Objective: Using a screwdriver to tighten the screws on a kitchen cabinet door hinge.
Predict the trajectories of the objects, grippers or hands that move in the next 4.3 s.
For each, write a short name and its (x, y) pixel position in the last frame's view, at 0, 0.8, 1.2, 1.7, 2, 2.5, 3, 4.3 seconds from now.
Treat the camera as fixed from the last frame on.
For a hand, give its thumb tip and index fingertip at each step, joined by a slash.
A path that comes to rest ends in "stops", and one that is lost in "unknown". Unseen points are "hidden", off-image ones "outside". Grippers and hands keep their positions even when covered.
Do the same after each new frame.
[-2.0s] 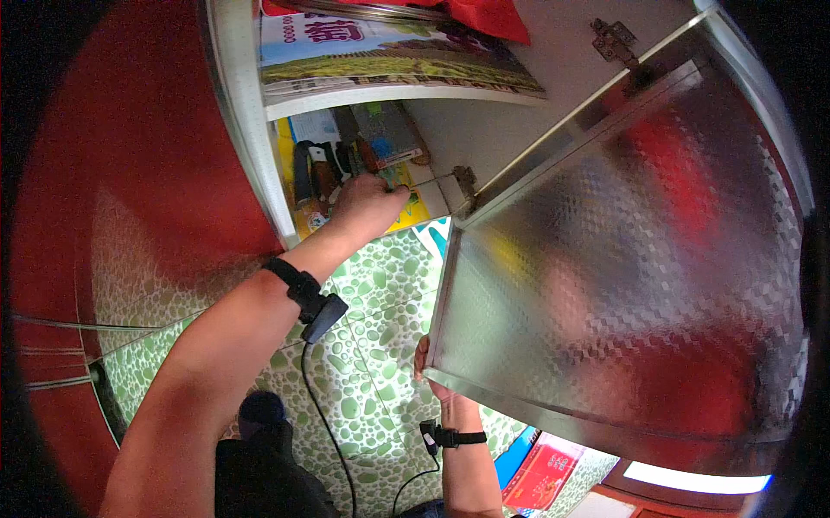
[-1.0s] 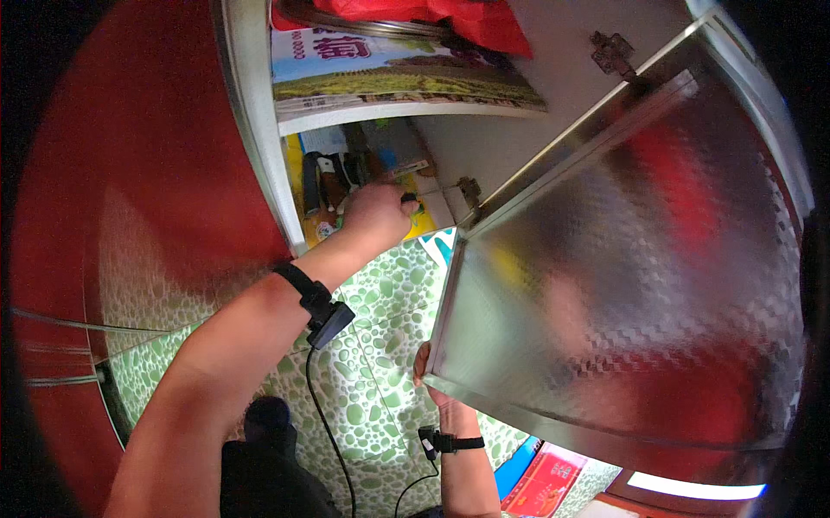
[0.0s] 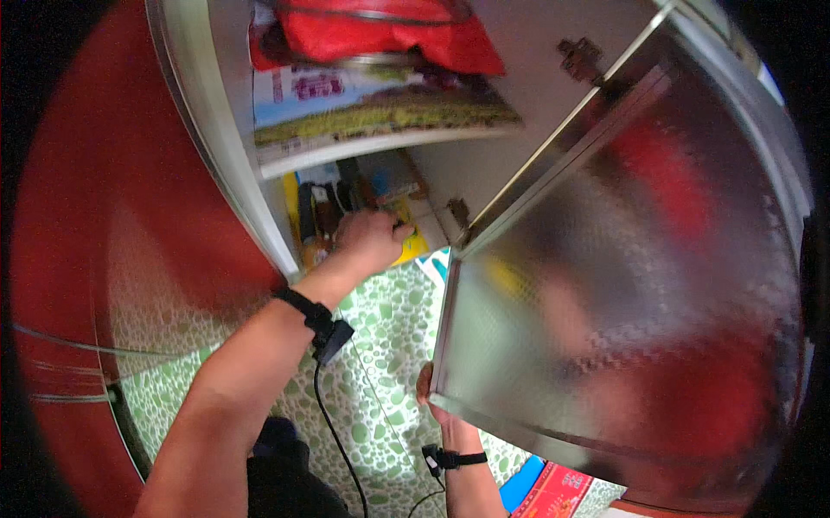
black and yellow screwdriver: (403, 224) (462, 156) (498, 96) (472, 106) hidden hidden hidden hidden
red cabinet door with metal trim: (610, 291) (565, 244) (580, 250) (516, 216) (396, 163) (379, 126) (387, 118) (455, 171)
left hand: (411, 230)/(389, 234) (490, 165)/(432, 182) (514, 97)/(479, 135) (465, 112)/(456, 154) unknown
right hand: (457, 362)/(435, 373) (439, 350)/(418, 362) (438, 355)/(422, 366) (422, 343)/(394, 347) (394, 325)/(362, 327) (364, 284)/(337, 286) (362, 278)/(335, 275) (398, 326)/(372, 322)

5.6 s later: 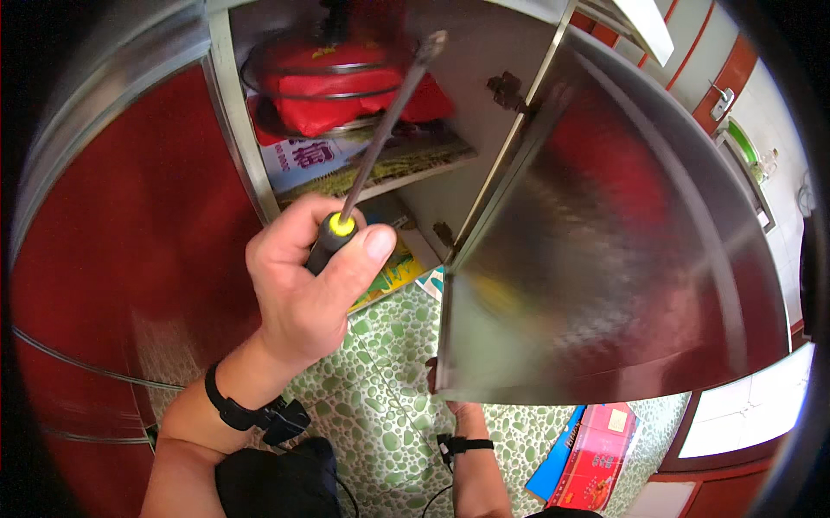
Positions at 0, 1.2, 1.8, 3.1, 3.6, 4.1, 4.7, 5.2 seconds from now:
black and yellow screwdriver: (342, 224) (329, 279) (373, 277) (376, 279) (386, 280) (406, 290) (442, 272) (445, 278)
red cabinet door with metal trim: (597, 253) (380, 165) (385, 162) (387, 149) stops
left hand: (377, 233)/(359, 245) (368, 287)/(346, 286) (407, 286)/(380, 286) (411, 290)/(385, 284) (418, 295)/(395, 290) (435, 300)/(410, 296) (468, 291)/(451, 291) (469, 296)/(448, 296)
right hand: (455, 355)/(436, 359) (372, 308)/(350, 308) (398, 298)/(415, 285) (451, 189)/(474, 123) (504, 154)/(534, 86) (519, 146)/(547, 86) (523, 147)/(553, 89) (519, 155)/(540, 92)

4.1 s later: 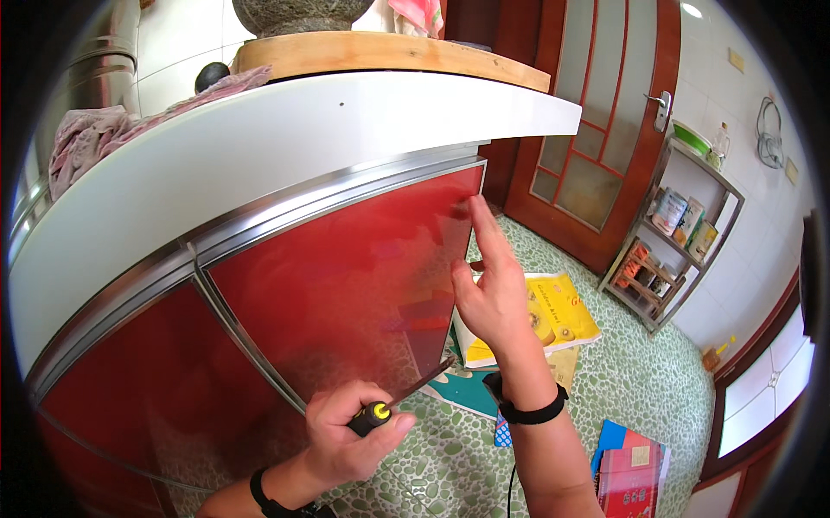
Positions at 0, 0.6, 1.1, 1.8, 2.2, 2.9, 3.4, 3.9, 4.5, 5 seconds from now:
black and yellow screwdriver: (381, 411) (409, 393) (414, 396) (419, 404) (513, 487) (498, 470) (488, 487) outside (277, 479) (409, 412)
red cabinet door with metal trim: (353, 276) (353, 276) (353, 276) (353, 276) (353, 276) (369, 302) (366, 282) (377, 308) (471, 328) (551, 323)
left hand: (405, 416)/(386, 414) (431, 405)/(419, 406) (434, 408)/(419, 409) (441, 420)/(423, 417) (506, 500)/(483, 487) (493, 485)/(466, 478) (488, 501)/(460, 489) outside (259, 517)/(289, 497) (413, 429)/(414, 436)
right hand: (465, 265)/(478, 201) (468, 265)/(485, 201) (467, 272)/(474, 208) (462, 283)/(480, 224) (400, 415)/(400, 423) (383, 403)/(366, 404) (382, 411)/(365, 411) (383, 413)/(360, 417) (427, 429)/(405, 430) (477, 427)/(451, 441)

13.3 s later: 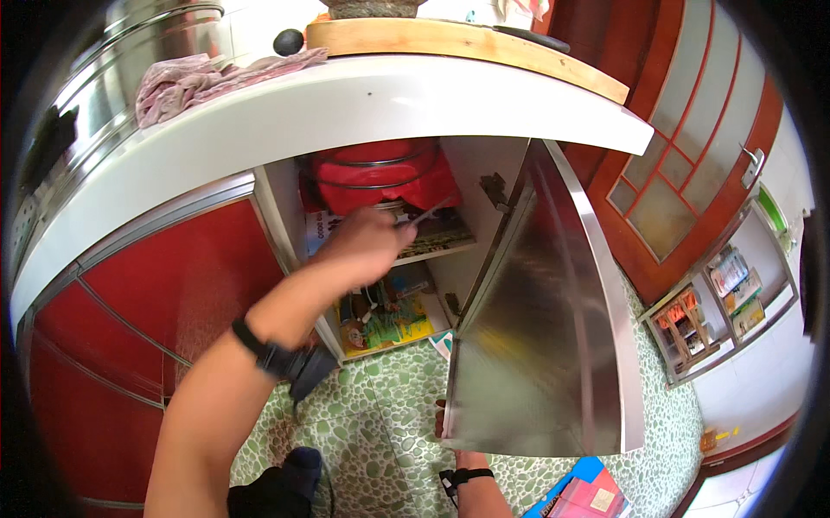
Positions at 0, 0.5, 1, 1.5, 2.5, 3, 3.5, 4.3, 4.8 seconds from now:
black and yellow screwdriver: (410, 225) (271, 374) (252, 383) (263, 386) (258, 380) (428, 258) (445, 228) (440, 218) (440, 219)
red cabinet door with metal trim: hidden (452, 291) (443, 255) (452, 253) (518, 302) (587, 312) (599, 310) (609, 318) (610, 319)
left hand: (416, 239)/(393, 258) (274, 370)/(280, 388) (253, 384)/(260, 399) (266, 388)/(270, 401) (257, 382)/(271, 392) (434, 270)/(428, 266) (447, 241)/(444, 239) (439, 222)/(439, 221) (441, 227)/(442, 221)

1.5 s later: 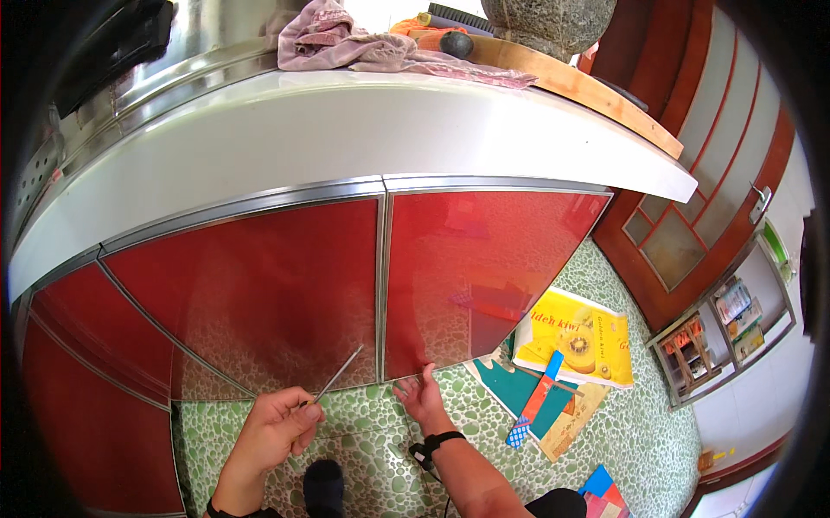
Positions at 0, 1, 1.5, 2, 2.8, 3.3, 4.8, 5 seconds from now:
black and yellow screwdriver: (313, 403) (314, 398) (495, 278) (504, 249) (501, 239) (502, 240) (500, 233) (498, 224)
red cabinet door with metal trim: (482, 272) (544, 322) (606, 333) (617, 332) (626, 339) stops
left hand: (317, 406)/(320, 419) (314, 401)/(329, 411) (504, 290)/(491, 285) (506, 262)/(500, 259) (501, 243)/(499, 242) (503, 248)/(501, 242) (500, 238)/(497, 230) (501, 227)/(495, 221)
right hand: (431, 362)/(410, 361) (450, 405)/(427, 407) (513, 431)/(497, 432) (526, 436)/(514, 434) stops

